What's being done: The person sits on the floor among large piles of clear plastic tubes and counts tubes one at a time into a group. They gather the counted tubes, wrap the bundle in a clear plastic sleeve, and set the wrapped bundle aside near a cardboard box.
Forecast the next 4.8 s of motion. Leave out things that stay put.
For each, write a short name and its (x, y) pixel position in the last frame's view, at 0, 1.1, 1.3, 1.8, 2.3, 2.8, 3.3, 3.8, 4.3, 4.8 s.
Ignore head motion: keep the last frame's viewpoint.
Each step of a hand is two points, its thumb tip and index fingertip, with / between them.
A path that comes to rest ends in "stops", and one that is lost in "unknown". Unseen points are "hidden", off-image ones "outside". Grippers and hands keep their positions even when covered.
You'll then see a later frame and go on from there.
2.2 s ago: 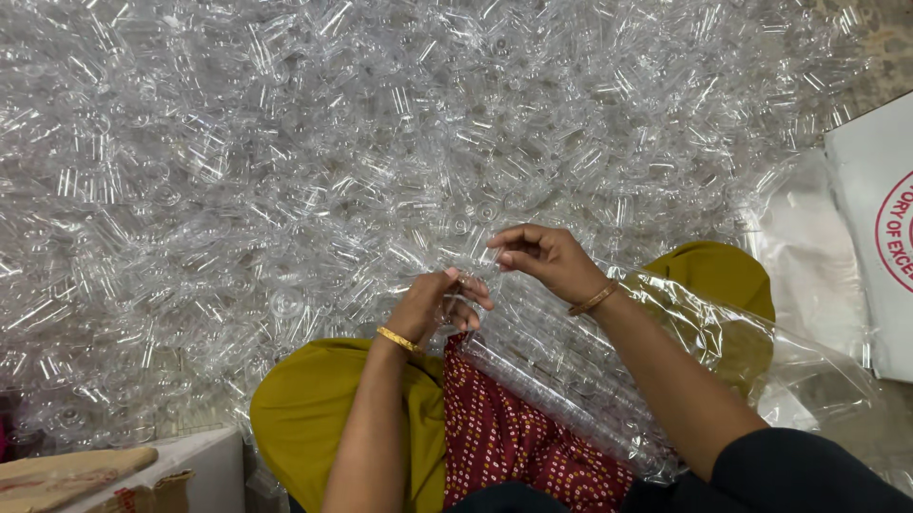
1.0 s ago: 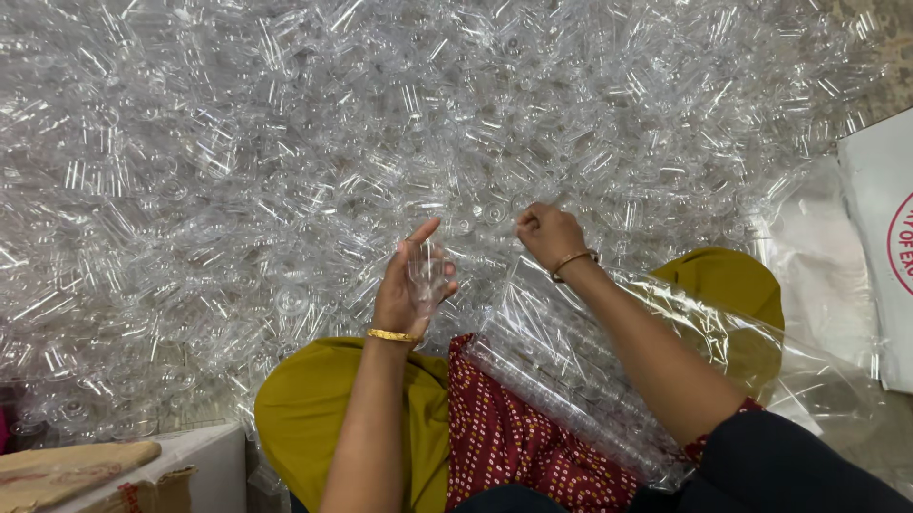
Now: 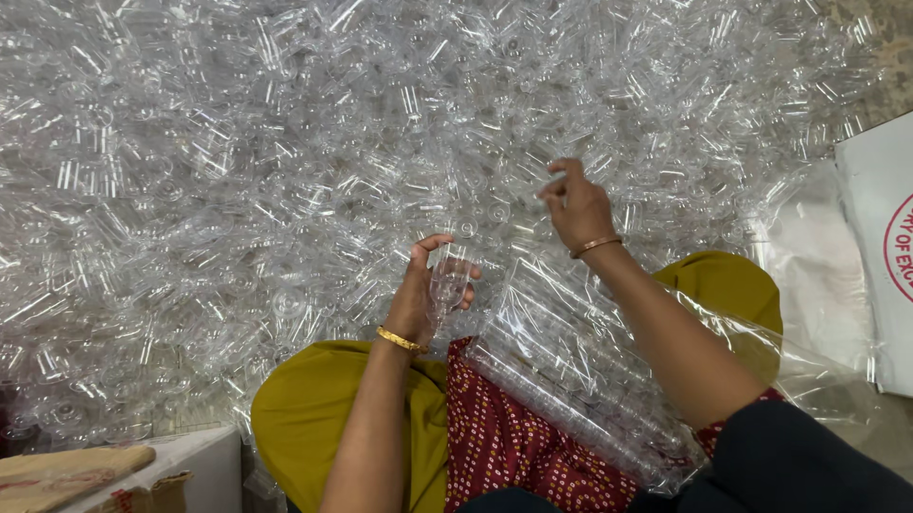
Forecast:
stack of clear plastic tubes: (448, 285) (434, 243) (436, 244) (461, 252) (423, 229) (387, 242) (445, 241) (458, 239) (484, 241) (479, 255)
left hand: (412, 245)/(450, 239) (447, 250)/(433, 224) (448, 256)/(441, 238) (463, 275)/(450, 232) (426, 256)/(404, 217) (395, 265)/(371, 218) (460, 258)/(435, 203) (464, 258)/(448, 210) (466, 273)/(463, 225) (442, 283)/(453, 225)
right hand: (546, 196)/(548, 174) (518, 225)/(508, 218) (521, 198)/(516, 181) (504, 223)/(496, 230) (459, 218)/(452, 204) (430, 210)/(435, 177) (846, 80)/(814, 76) (593, 143)/(593, 133) (519, 204)/(512, 197) (473, 279)/(476, 238)

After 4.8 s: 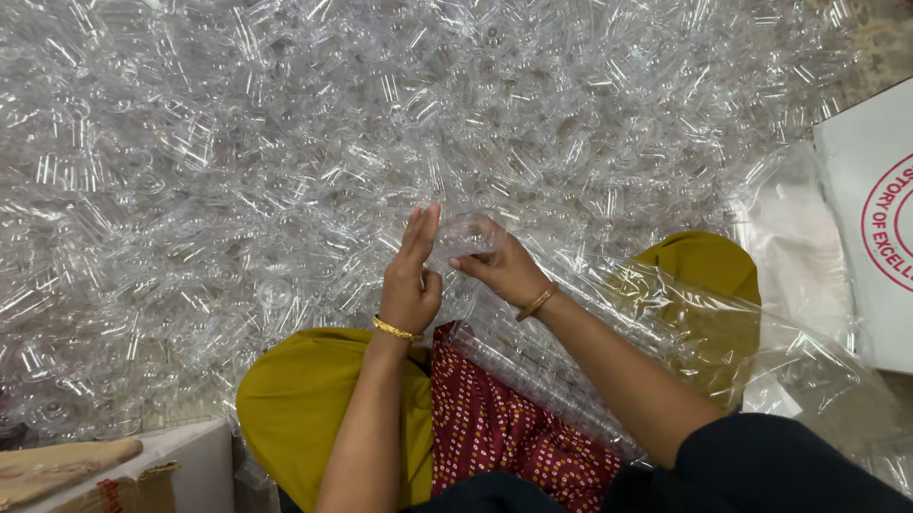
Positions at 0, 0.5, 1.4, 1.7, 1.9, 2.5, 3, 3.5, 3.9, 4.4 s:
stack of clear plastic tubes: (462, 239) (466, 243) (433, 232) (438, 227) (463, 232) (448, 227) (457, 219) (475, 230) (469, 246) (547, 236)
left hand: (426, 268)/(434, 209) (429, 254)/(425, 248) (443, 256)/(414, 211) (443, 250)/(419, 214) (455, 261)/(438, 221) (439, 269)/(418, 222) (438, 270)/(422, 222) (446, 279)/(450, 218) (445, 274)/(453, 218) (504, 284)/(507, 226)
right hand: (457, 264)/(459, 224) (452, 276)/(446, 228) (503, 207)/(508, 184) (531, 175)/(532, 145) (526, 169)/(522, 161) (585, 137)/(583, 124) (547, 167)/(545, 124) (508, 230)/(503, 186) (847, 100)/(884, 63) (608, 214)/(601, 173)

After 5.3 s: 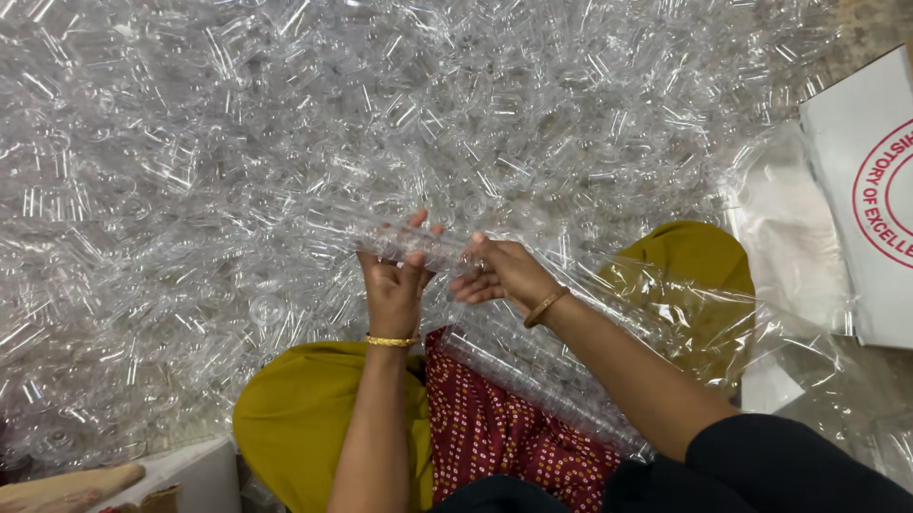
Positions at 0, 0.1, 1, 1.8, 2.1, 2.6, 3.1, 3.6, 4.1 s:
stack of clear plastic tubes: (399, 242) (400, 245) (422, 240) (455, 223) (435, 218) (437, 211) (448, 199) (426, 160) (463, 182)
left hand: (418, 250)/(385, 222) (421, 252)/(383, 225) (452, 277)/(415, 225) (421, 280)/(414, 229) (404, 276)/(392, 225) (405, 276)/(392, 224) (405, 276)/(392, 224) (451, 266)/(427, 217) (496, 284)/(471, 235)
right hand: (475, 242)/(460, 256) (480, 246)/(468, 250) (487, 234)/(492, 243) (505, 183)/(501, 184) (488, 187)/(492, 154) (500, 149)/(489, 163) (508, 145)/(506, 149) (459, 299)/(462, 248) (504, 321)/(498, 281)

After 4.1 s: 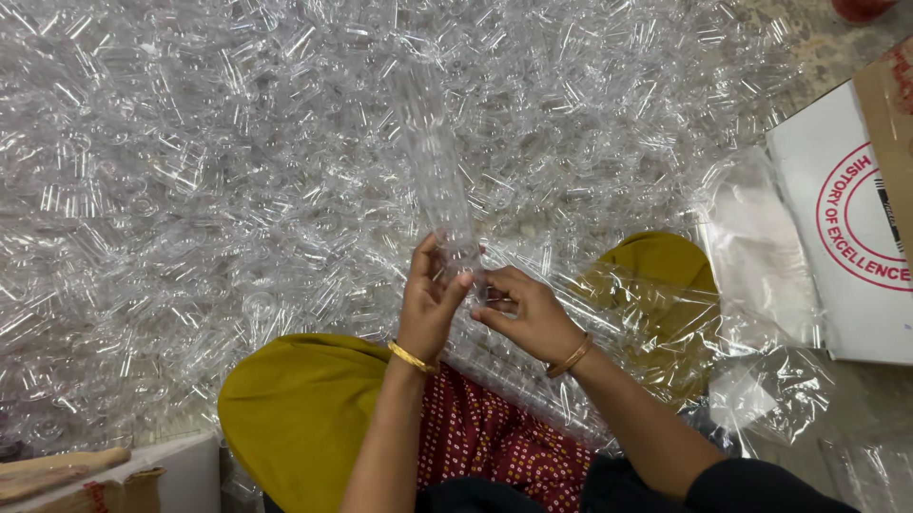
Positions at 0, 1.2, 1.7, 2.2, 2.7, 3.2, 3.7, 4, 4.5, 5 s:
stack of clear plastic tubes: (442, 185) (511, 277) (494, 218) (497, 247) (505, 246) (488, 237) (466, 208) (473, 215) (507, 217) (517, 223)
left hand: (469, 277)/(449, 234) (517, 306)/(501, 238) (491, 295)/(474, 228) (479, 315)/(475, 253) (474, 324)/(470, 266) (447, 284)/(478, 266) (441, 259)/(459, 236) (450, 264)/(461, 239) (479, 288)/(472, 250) (497, 306)/(478, 254)
right hand: (477, 314)/(474, 278) (818, 113)/(828, 83) (577, 214)/(580, 191) (570, 220)/(566, 206) (540, 154)/(528, 158) (565, 140)/(545, 131) (507, 313)/(496, 276) (494, 323)/(485, 279) (522, 282)/(532, 222) (563, 239)/(583, 182)

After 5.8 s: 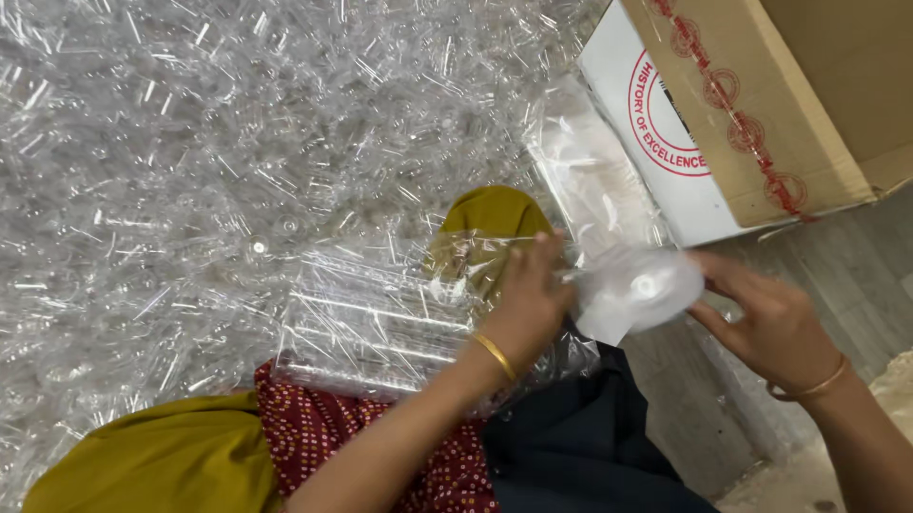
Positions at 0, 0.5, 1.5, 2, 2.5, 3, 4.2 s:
stack of clear plastic tubes: (638, 289) (527, 261) hidden hidden hidden hidden hidden
clear plastic sleeve filled with tubes: (407, 321) (434, 317) (449, 311) (420, 311) (395, 258) outside (650, 254)
left hand: (567, 312)/(585, 282) (624, 330)/(626, 254) (541, 387)/(546, 356) outside/(319, 426) (69, 388)/(38, 355) outside (657, 254)/(648, 217)
right hand: (690, 313)/(697, 279) (629, 325)/(645, 299) (617, 261)/(597, 243) (504, 235)/(460, 200) (589, 126)/(584, 68) (691, 294)/(668, 258) (669, 290)/(670, 287)

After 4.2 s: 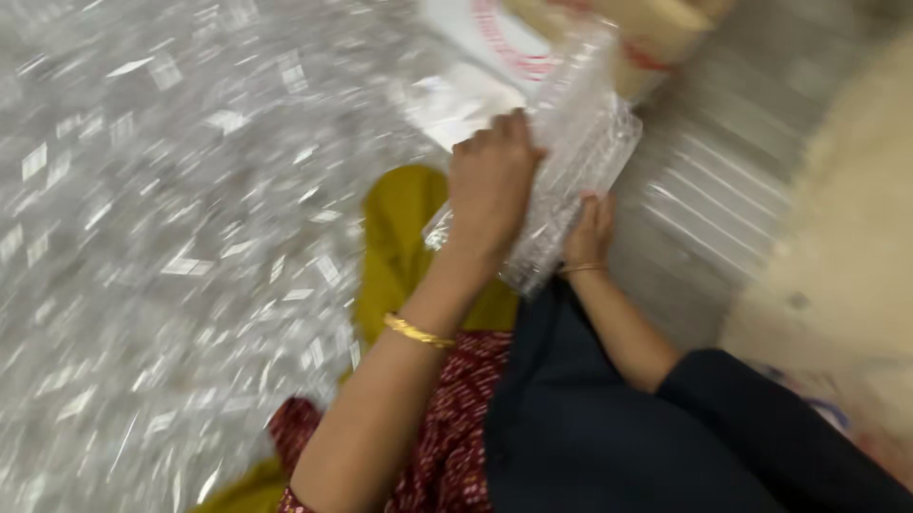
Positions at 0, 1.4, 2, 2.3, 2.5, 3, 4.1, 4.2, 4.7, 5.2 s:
clear plastic sleeve filled with tubes: (556, 164) (709, 187) stops
empty clear plastic sleeve: hidden (488, 122) (488, 122) (485, 127) (486, 131) (538, 99) (483, 67) (480, 46) (240, 242) (207, 415)
left hand: (546, 162)/(523, 133) (449, 192)/(454, 173) (479, 193)/(486, 181) (478, 197)/(486, 187) (477, 197)/(485, 186) (470, 199)/(481, 184) (321, 243)/(327, 223) (301, 241)/(307, 218) (193, 288)/(138, 259) outside
right hand: (587, 188)/(588, 184) (488, 195)/(495, 164) (536, 170)/(551, 151) (544, 162)/(550, 161) (529, 168)/(539, 187) (614, 69)/(637, 82) (469, 20)/(466, 17) outside (247, 274)/(213, 259) (301, 283)/(294, 283)

